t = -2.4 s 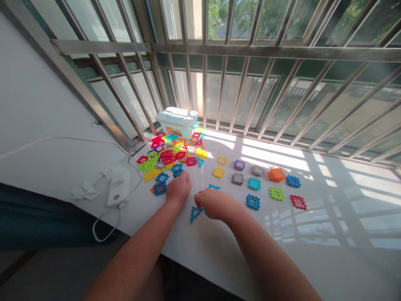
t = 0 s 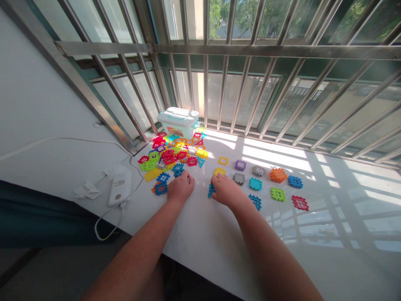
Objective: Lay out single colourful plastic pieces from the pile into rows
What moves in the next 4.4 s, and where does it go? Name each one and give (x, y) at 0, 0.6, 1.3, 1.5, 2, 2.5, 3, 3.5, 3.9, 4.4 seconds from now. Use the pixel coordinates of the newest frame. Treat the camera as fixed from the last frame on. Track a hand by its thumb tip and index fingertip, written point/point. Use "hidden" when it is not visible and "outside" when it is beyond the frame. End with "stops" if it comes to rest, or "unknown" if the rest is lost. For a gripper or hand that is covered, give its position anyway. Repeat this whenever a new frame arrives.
right hand: (216, 192)/(213, 186) (216, 193)/(215, 185) (215, 193)/(215, 185) (215, 192)/(215, 184) (214, 193)/(214, 184) (219, 184)/(221, 180) (230, 179)/(228, 177) (225, 191)/(221, 188) stops

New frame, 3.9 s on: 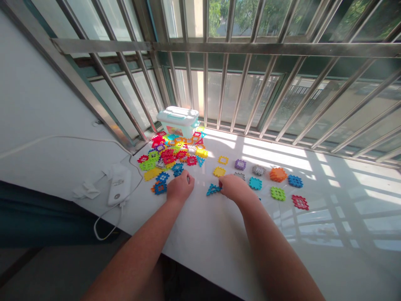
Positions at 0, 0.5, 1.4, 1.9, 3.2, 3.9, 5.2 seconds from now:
light blue triangle piece: (200, 161) (200, 161) (200, 161) (197, 171) (214, 217) (213, 217) (213, 188)
right hand: (224, 190)/(221, 188) (224, 190)/(221, 188) (201, 177)/(201, 169) (201, 177)/(201, 176) (249, 230)/(245, 220) (206, 226)/(217, 207) (210, 192)/(215, 182)

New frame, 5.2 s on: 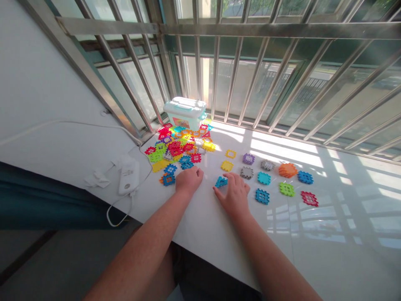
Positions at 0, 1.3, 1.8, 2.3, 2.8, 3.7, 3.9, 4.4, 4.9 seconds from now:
red square piece: (196, 158) (196, 158) (196, 158) (196, 158) (196, 158) (198, 159) (202, 175) (202, 177) (203, 190)
left hand: (198, 170)/(196, 174) (197, 170)/(196, 174) (197, 170)/(196, 174) (197, 170)/(196, 174) (197, 170)/(196, 174) (201, 169)/(196, 164) (202, 169)/(196, 172) (201, 170)/(197, 174) (199, 167)/(196, 177)
right hand: (218, 185)/(223, 175) (217, 185)/(223, 175) (216, 185)/(223, 176) (216, 186)/(223, 175) (216, 185)/(223, 175) (217, 185)/(223, 175) (217, 185)/(223, 176) (216, 185)/(222, 177) (204, 204)/(204, 199)

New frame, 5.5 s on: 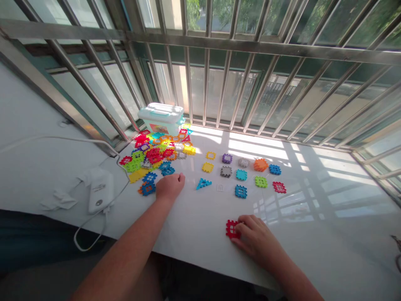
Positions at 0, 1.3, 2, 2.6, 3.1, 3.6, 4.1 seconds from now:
red square piece: (233, 229) (269, 200) (282, 186) (282, 186) (279, 185) hidden hidden
left hand: (180, 174)/(178, 182) (181, 174)/(178, 182) (182, 174)/(177, 182) (181, 174)/(177, 182) (181, 174)/(177, 182) (180, 174)/(177, 182) (180, 173)/(166, 164)
right hand: (235, 237)/(237, 233) (261, 199)/(272, 189) (276, 183)/(288, 182) (276, 183)/(286, 181) (266, 183)/(273, 176) (261, 186)/(264, 176) (260, 186)/(267, 176)

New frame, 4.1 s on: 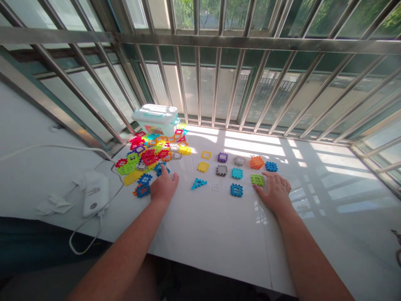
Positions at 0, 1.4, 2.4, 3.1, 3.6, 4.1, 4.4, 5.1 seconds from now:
blue square piece: (163, 171) (176, 165) (237, 213) (238, 204) (237, 189) stops
left hand: (175, 173)/(161, 166) (171, 172)/(170, 167) (177, 174)/(174, 178) (176, 174)/(174, 180) (176, 174)/(174, 179) (176, 174)/(174, 179) (176, 174)/(174, 179) (176, 174)/(171, 169)
right hand: (257, 184)/(263, 174) (207, 187)/(205, 175) (238, 210)/(245, 218) (233, 207)/(242, 202) (232, 191)/(242, 190) stops

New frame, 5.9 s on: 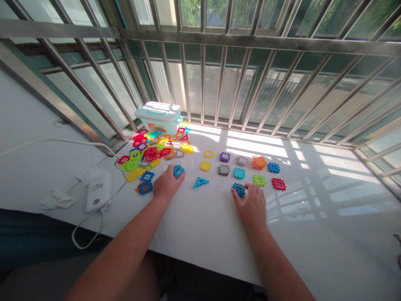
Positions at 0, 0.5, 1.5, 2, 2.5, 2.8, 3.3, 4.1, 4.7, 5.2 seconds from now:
blue square piece: (179, 171) (177, 172) (223, 214) (223, 215) (239, 189) stops
blue square piece: (166, 168) (166, 168) (166, 168) (166, 168) (166, 168) (166, 168) (165, 167) (174, 170) (174, 170) (171, 171)
right hand: (234, 190)/(243, 188) (192, 185)/(191, 181) (227, 224)/(233, 210) (223, 221)/(227, 209) (237, 193)/(244, 185) (237, 192)/(242, 183) (236, 192)/(242, 182) (207, 187)/(208, 179) (179, 173)/(182, 167) (175, 170)/(177, 166)

